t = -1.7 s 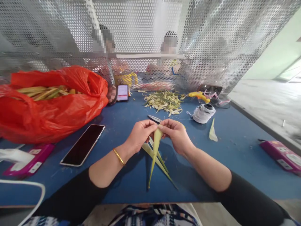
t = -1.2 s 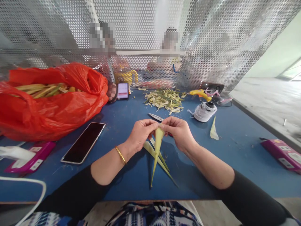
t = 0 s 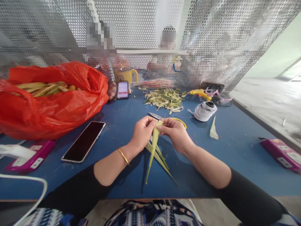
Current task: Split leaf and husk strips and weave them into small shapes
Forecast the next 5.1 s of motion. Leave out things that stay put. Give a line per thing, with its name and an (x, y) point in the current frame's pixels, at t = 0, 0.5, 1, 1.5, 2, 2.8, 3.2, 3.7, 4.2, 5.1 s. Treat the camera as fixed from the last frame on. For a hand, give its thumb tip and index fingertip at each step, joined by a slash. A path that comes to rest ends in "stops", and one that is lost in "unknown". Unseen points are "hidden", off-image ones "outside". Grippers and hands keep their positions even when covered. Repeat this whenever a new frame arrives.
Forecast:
pale green split husk strips: (154, 142) (152, 143) (152, 142) (151, 141) (152, 141) (160, 130) (158, 130) (160, 125) (160, 121) (170, 116)
left hand: (158, 121)/(157, 125) (155, 122)/(156, 125) (154, 122)/(155, 125) (153, 121)/(154, 124) (152, 120)/(153, 123) (164, 124)/(162, 124) (160, 124)/(158, 123) (162, 122)/(160, 124) (160, 122)/(157, 122) (156, 120)/(153, 121)
right hand: (155, 127)/(160, 126) (155, 127)/(161, 128) (153, 129)/(159, 131) (153, 130)/(160, 132) (152, 134)/(155, 132) (159, 125)/(162, 124) (159, 124)/(161, 124) (158, 125)/(162, 126) (158, 123)/(161, 124) (167, 119)/(170, 125)

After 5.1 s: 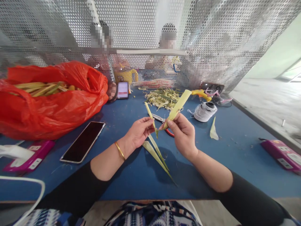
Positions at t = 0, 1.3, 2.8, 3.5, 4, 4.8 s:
pale green split husk strips: (170, 117) (158, 116) (150, 115) (150, 115) (146, 117) (149, 116)
left hand: (156, 120)/(153, 121) (162, 128)/(162, 127) (152, 114)/(154, 117) (156, 118)/(157, 120) (150, 111)/(151, 115) (157, 118)/(160, 124)
right hand: (167, 120)/(169, 126) (160, 124)/(160, 128) (164, 121)/(163, 117) (153, 131)/(156, 139) (153, 132)/(155, 140) (155, 130)/(159, 141)

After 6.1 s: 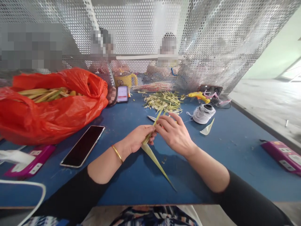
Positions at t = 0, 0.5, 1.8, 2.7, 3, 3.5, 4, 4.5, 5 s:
pale green split husk strips: (153, 126) (150, 118) (145, 115) (148, 115) (157, 120) (156, 120) (150, 119) (154, 128) (156, 125)
long tapered green husk strip: (157, 161) (157, 161) (156, 127) (163, 114) (172, 115) (172, 115) (170, 119) (160, 128) (163, 124)
left hand: (160, 126)/(156, 133) (153, 119)/(154, 124) (155, 122)/(150, 126) (155, 122)/(155, 128) (161, 129)/(160, 134) (162, 130)/(159, 136) (155, 125)/(158, 128) (157, 131)/(162, 133) (159, 130)/(160, 133)
right hand: (158, 129)/(155, 130) (147, 136)/(149, 142) (157, 129)/(159, 128) (164, 120)/(163, 120) (162, 121)/(166, 127) (160, 124)/(163, 126) (165, 118)/(168, 123) (154, 128)/(158, 134) (155, 127)/(162, 131)

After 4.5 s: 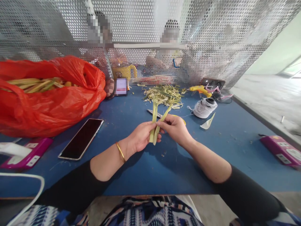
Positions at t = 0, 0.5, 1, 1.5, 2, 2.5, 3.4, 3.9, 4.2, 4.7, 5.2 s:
pale green split husk strips: (154, 122) (156, 119) (166, 117) (161, 121) (160, 121) (160, 120) (144, 129) (144, 130) (143, 131) (143, 132) (142, 133)
length of white thread: hidden hidden hidden hidden hidden hidden (185, 110) hidden hidden hidden (174, 112)
left hand: (157, 125)/(162, 126) (159, 124)/(161, 127) (164, 122)/(161, 134) (158, 125)/(161, 129) (158, 122)/(156, 132) (158, 123)/(158, 130) (154, 120)/(154, 125) stops
right hand: (155, 122)/(159, 127) (155, 121)/(162, 125) (159, 117)/(162, 120) (157, 119)/(162, 122) (159, 119)/(163, 121) (157, 123)/(158, 121) (188, 115)/(182, 115) (185, 113)/(182, 112) (183, 115)/(181, 115) (185, 112)/(182, 113) (174, 116)/(171, 111)

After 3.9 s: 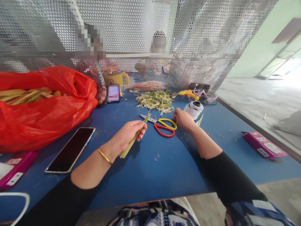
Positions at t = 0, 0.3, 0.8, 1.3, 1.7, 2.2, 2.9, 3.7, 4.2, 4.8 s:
pale green split husk strips: (136, 135) (136, 136) (136, 137) (134, 138) (134, 144) (136, 145) (130, 135) stops
red and yellow handled scissors: (158, 122) (158, 122) (158, 122) (158, 122) (158, 122) (158, 122) (158, 122) (175, 137) (165, 133) (169, 132)
white thread spool: (194, 110) (194, 110) (194, 110) (191, 112) (185, 112) (186, 113) (187, 112) stops
length of white thread: hidden hidden hidden (165, 116) (151, 130) (148, 135) (143, 132) (143, 133) stops
left hand: (145, 124)/(146, 129) (144, 125)/(146, 129) (146, 125)/(146, 130) (145, 125)/(145, 129) (149, 129)/(147, 134) unknown
right hand: (175, 116)/(173, 116) (174, 118)/(172, 118) (176, 115)/(173, 117) (165, 119)/(162, 115) (145, 140)/(143, 143) (143, 152)/(143, 155) (182, 110)/(186, 104) (175, 141)/(171, 143) (161, 131)/(164, 137) (167, 135)/(168, 131)

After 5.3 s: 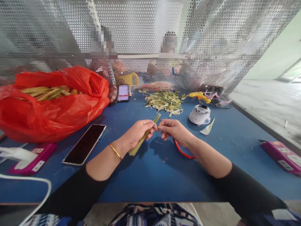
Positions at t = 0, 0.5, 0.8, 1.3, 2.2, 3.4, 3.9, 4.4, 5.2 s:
pale green split husk strips: (143, 137) (149, 130) (150, 135) (155, 130) (145, 139) (142, 133) (153, 125) (152, 125) (149, 131)
length of white thread: (157, 131) (161, 122) (160, 126) (161, 126) (161, 126) (156, 131) (158, 125) (156, 125) (160, 121)
left hand: (156, 124)/(156, 129) (154, 124)/(157, 129) (160, 128)/(161, 135) (159, 127)/(160, 134) (156, 125)/(158, 128) (154, 130)/(155, 137) (156, 125)/(156, 131) (154, 125)/(154, 132) (157, 122)/(158, 128)
right hand: (156, 128)/(160, 129) (166, 118)/(165, 117) (160, 124)/(160, 124) (160, 123)/(162, 126) (166, 123)/(166, 122) (160, 134)/(160, 140) (158, 127)/(160, 134) (157, 132)/(158, 140) (165, 119)/(166, 126)

